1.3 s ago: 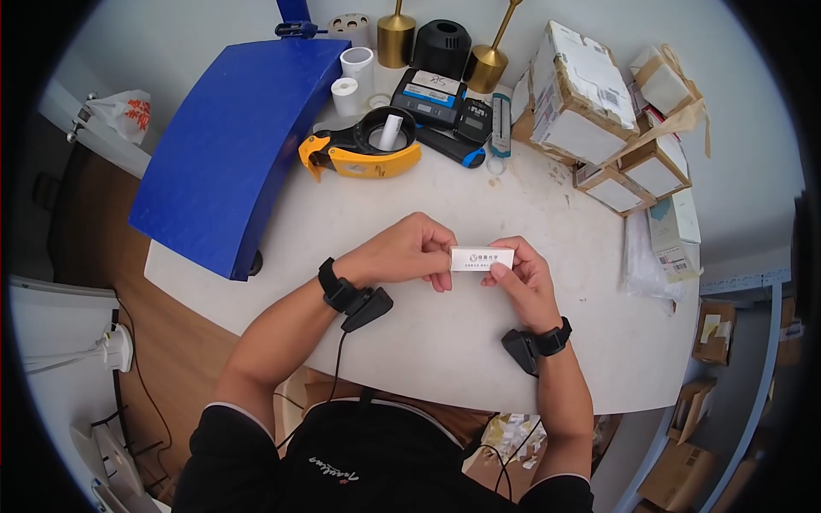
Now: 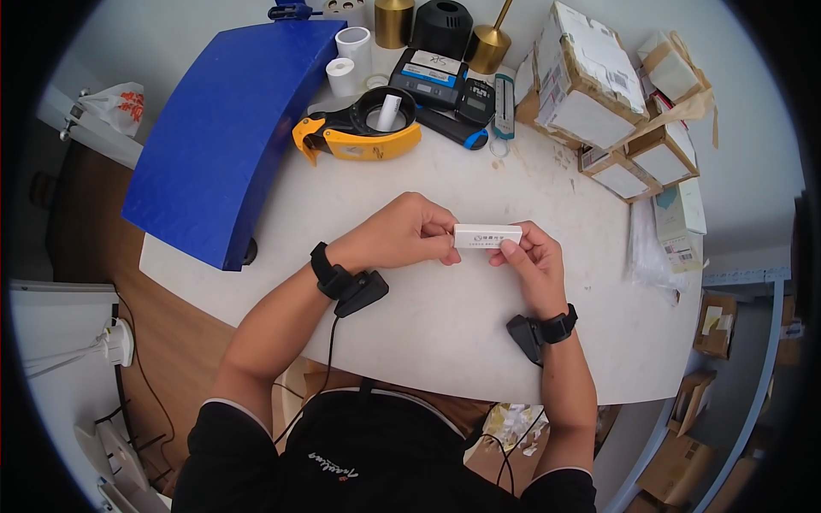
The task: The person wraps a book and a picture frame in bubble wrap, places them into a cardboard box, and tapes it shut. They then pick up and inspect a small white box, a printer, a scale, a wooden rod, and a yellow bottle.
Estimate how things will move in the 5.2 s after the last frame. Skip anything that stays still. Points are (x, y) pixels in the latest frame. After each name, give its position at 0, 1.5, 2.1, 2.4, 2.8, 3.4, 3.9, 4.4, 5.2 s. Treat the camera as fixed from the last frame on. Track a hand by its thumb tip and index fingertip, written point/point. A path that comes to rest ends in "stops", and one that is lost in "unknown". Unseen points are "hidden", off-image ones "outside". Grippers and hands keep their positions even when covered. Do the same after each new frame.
left hand: (446, 244)/(461, 247) (448, 240)/(459, 239) (447, 242)/(457, 244) (448, 243)/(455, 248) (448, 243)/(447, 249) (459, 233)/(470, 233) (455, 250)/(464, 254) (449, 233)/(451, 233) (447, 195)/(445, 221)
right hand: (506, 240)/(497, 237) (516, 231)/(497, 243) (516, 230)/(494, 242) (518, 230)/(494, 242) (517, 230)/(492, 242) (524, 228)/(499, 241) (522, 230)/(498, 243) (511, 232)/(493, 242) (500, 250)/(495, 262)

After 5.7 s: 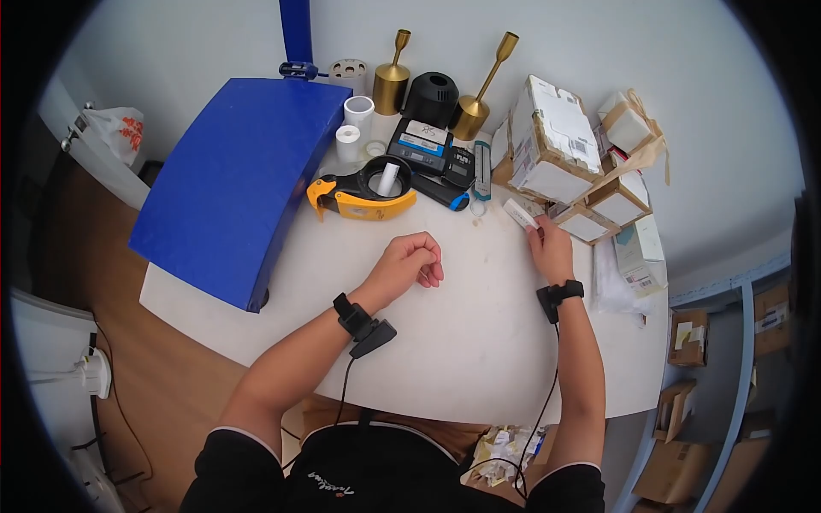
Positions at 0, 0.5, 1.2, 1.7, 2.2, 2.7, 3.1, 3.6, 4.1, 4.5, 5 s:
small white box: (521, 215) (521, 205) (520, 196) (510, 197) (520, 203) stops
black and blue portable printer: (419, 144) (419, 144) (419, 144) (419, 144) (419, 144) (419, 142) (421, 142) (439, 129) (468, 251) (472, 269) (468, 270)
left hand: (431, 255)/(437, 262) (439, 250)/(439, 263) (438, 251)/(439, 263) (439, 252)/(439, 263) (437, 252)/(441, 262) (443, 253)/(443, 264) (443, 252)/(445, 263) (442, 254)/(443, 263) (438, 252)/(445, 222) (455, 292)/(456, 238) (459, 291)/(455, 239)
right hand: (531, 228)/(534, 224) (533, 216)/(537, 209) (526, 209)/(535, 203) (518, 222)/(519, 198) (440, 186)/(457, 143) (420, 176)/(438, 123) (418, 175)/(437, 127) (431, 156)/(464, 123) (456, 293)/(494, 225) (467, 307)/(502, 242) (464, 310)/(497, 242)

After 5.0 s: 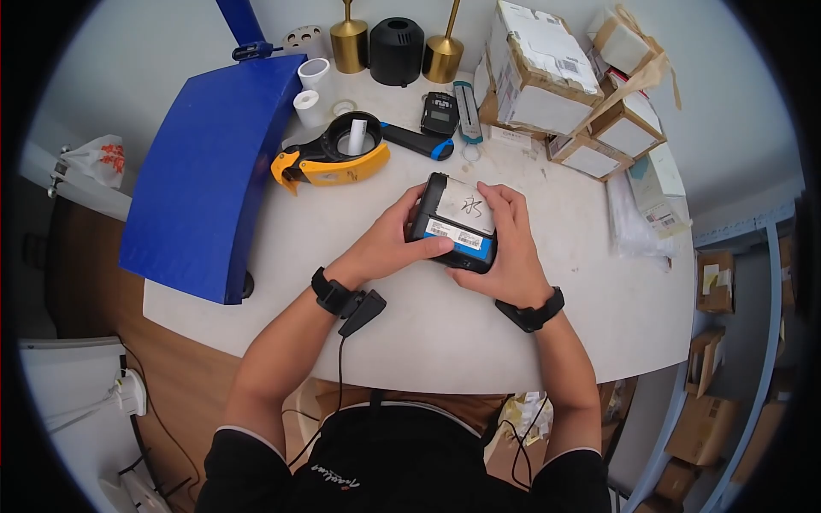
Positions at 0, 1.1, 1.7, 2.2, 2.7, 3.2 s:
left hand: (448, 248)/(440, 189) (446, 235)/(428, 169) (436, 221)/(416, 173) (437, 225)/(422, 173) (435, 254)/(424, 166) (449, 257)/(417, 165)
right hand: (459, 269)/(485, 185) (467, 257)/(470, 209) (475, 249)/(466, 214) (470, 247)/(464, 218) (498, 215)/(468, 218) (499, 212)/(464, 226)

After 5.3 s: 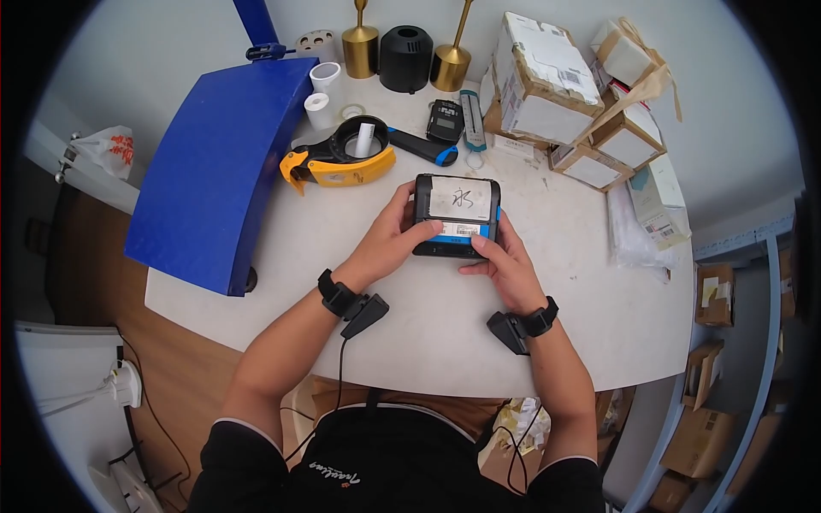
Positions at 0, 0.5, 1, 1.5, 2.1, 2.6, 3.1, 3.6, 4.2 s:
black and blue portable printer: (457, 215) (455, 219) (455, 229) (450, 228) (446, 230) (449, 228) (458, 214) (445, 188) (467, 212)
left hand: (439, 223)/(434, 188) (440, 221)/(437, 193) (444, 232)/(438, 200) (439, 215)/(436, 196) (434, 208)/(433, 199) (435, 210)/(435, 202) (433, 194)/(420, 182) (418, 284)/(400, 283) (474, 274)/(465, 267)

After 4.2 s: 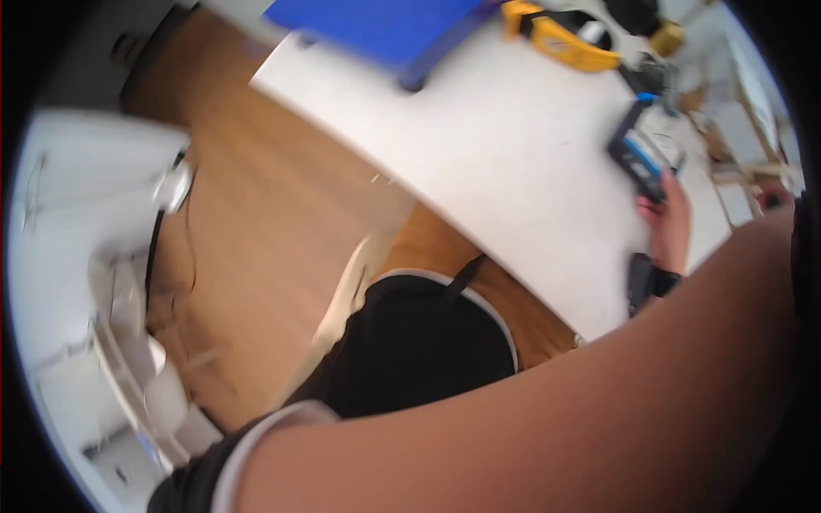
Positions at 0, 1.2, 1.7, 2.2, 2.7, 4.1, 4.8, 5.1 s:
black and blue portable printer: (645, 151) (652, 198) (650, 160) (662, 152) (633, 149) (623, 22) (613, 24) (613, 23)
left hand: (634, 205)/(625, 195) (699, 227)/(700, 200) (659, 157)/(646, 121) (645, 158)/(637, 111) (623, 133)/(612, 130) (608, 102)/(613, 115) stops
right hand: (673, 173)/(662, 173) (664, 176)/(652, 172) (670, 174)/(657, 169) (682, 177)/(668, 165) (653, 171)/(644, 160) (630, 16)/(635, 37) (629, 26)/(626, 41) (635, 32)/(634, 43)

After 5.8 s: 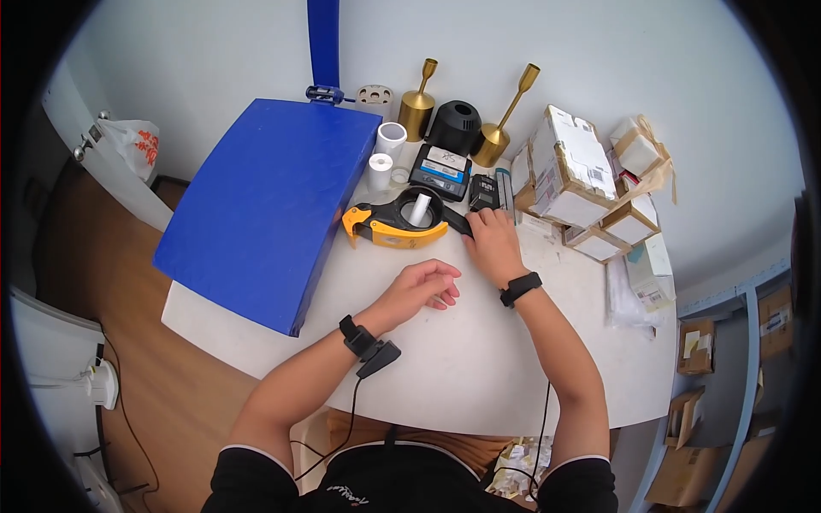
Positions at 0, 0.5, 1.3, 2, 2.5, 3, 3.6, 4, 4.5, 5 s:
black and blue utility knife: (459, 223) (505, 260) (549, 286) (482, 250) (469, 225) stops
small black digital hanging scale: (484, 192) (484, 192) (484, 192) (484, 192) (484, 192) (484, 192) (484, 192) (482, 187) (490, 198) (519, 227)
left hand: (448, 278)/(459, 278) (448, 278)/(459, 278) (449, 265)/(450, 251) (431, 267)/(425, 230) (432, 272)/(426, 233) (430, 273)/(428, 232) (430, 273)/(426, 232) (430, 273)/(426, 231) (429, 273)/(426, 233) (448, 281)/(451, 244)
right hand: (468, 240)/(472, 223) (523, 280)/(520, 262) (551, 293)/(544, 289) (489, 274)/(494, 253) (458, 249)/(476, 230) (450, 259)/(466, 240) (487, 206)/(508, 194) (478, 194)/(503, 193) (492, 212)/(511, 213) (525, 256)/(544, 253)

